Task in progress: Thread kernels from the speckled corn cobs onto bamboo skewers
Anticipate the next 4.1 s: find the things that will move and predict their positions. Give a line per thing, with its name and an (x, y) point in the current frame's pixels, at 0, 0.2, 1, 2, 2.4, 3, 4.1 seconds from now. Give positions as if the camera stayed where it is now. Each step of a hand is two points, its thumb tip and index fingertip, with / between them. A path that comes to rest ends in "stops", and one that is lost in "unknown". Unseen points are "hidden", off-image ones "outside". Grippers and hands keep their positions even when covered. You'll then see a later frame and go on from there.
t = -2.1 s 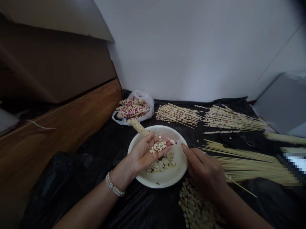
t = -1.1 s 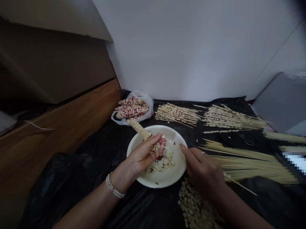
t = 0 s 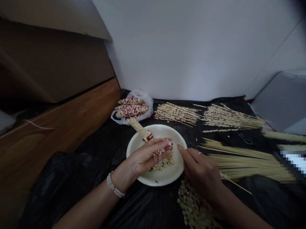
handful of corn kernels: (162, 149) (157, 145) (158, 144) (156, 146) (156, 146) (158, 147) (160, 144)
left hand: (167, 142)/(168, 140) (160, 147)/(166, 134) (160, 139)/(164, 133) (163, 139)/(164, 135) (162, 139)/(163, 135) (166, 140)/(165, 138) (162, 138)/(164, 134)

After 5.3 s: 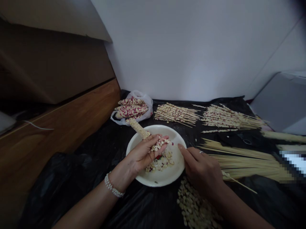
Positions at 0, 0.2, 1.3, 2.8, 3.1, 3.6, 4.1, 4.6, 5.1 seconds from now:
bamboo skewer with corn kernels: (208, 165) (208, 165) (209, 168) (189, 165) (188, 167) (181, 171) (179, 170) (181, 167) (203, 161)
handful of corn kernels: (159, 145) (159, 146) (163, 147) (147, 137) (147, 138) (149, 140) (159, 146) (163, 152) (159, 147)
left hand: (160, 138)/(161, 137) (161, 138)/(161, 136) (165, 141)/(164, 140) (149, 129)/(150, 126) (149, 129)/(150, 128) (150, 131)/(150, 129) (159, 137)/(160, 136) (164, 140)/(167, 140) (161, 140)/(163, 136)
right hand: (186, 155)/(179, 146) (185, 155)/(179, 146) (185, 157)/(177, 147) (181, 167)/(176, 157) (191, 175)/(181, 172) (185, 176)/(179, 178) (178, 171)/(175, 178) (178, 164)/(176, 171) (179, 158)/(181, 141)

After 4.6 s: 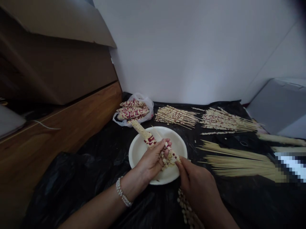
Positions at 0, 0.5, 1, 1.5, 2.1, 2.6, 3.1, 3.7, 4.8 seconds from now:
bamboo skewer with corn kernels: (182, 166) (202, 160) (199, 152) (202, 157) (201, 161) (201, 161) (201, 160) (204, 157) (201, 158)
handful of corn kernels: (164, 151) (161, 147) (162, 159) (156, 164) (157, 165) (158, 165) (158, 148) (158, 154) (157, 149)
left hand: (165, 140)/(168, 140) (162, 141)/(164, 136) (172, 148)/(177, 144) (154, 155)/(153, 162) (176, 177)/(182, 171) (175, 184)/(165, 181) (163, 138)/(163, 138) (164, 146)/(166, 140) (157, 139)/(165, 137)
right hand: (179, 163)/(177, 170) (180, 157)/(182, 142) (181, 143)/(175, 140) (180, 145)/(178, 145) (181, 145)/(178, 144) (181, 146)/(178, 144) (182, 146)/(178, 146) (185, 145)/(180, 141) (181, 149)/(176, 145)

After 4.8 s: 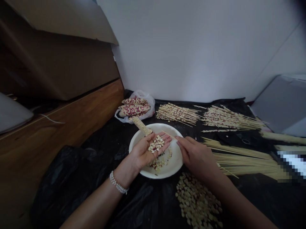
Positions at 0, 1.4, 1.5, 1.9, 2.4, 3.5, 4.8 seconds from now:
left hand: (156, 134)/(164, 132) (159, 136)/(160, 129) (160, 136)/(161, 129) (162, 142)/(163, 131) (157, 134)/(161, 131) (151, 130)/(162, 131) (159, 137)/(160, 130)

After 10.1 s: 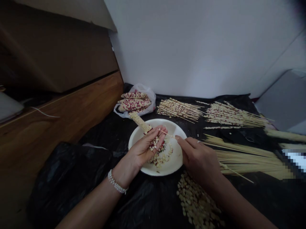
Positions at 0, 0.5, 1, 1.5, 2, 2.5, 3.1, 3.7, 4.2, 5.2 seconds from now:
handful of corn kernels: (154, 143) (155, 143) (161, 151) (155, 142) (157, 145) (153, 142) (156, 143) (153, 145) stops
left hand: (159, 132)/(160, 127) (160, 133)/(161, 128) (168, 139)/(170, 136) (156, 132)/(164, 129) (162, 139)/(165, 130) (154, 131)/(155, 127) (160, 136)/(165, 129) (158, 135)/(160, 128) (159, 136)/(159, 127) (161, 134)/(161, 130)
right hand: (183, 146)/(176, 137) (183, 148)/(176, 138) (179, 146)/(175, 143) (180, 146)/(176, 142) (180, 146)/(176, 141) (180, 146)/(179, 152) (183, 145)/(181, 152) (183, 143)/(179, 141) (184, 146)/(176, 139) (184, 149)/(175, 139)

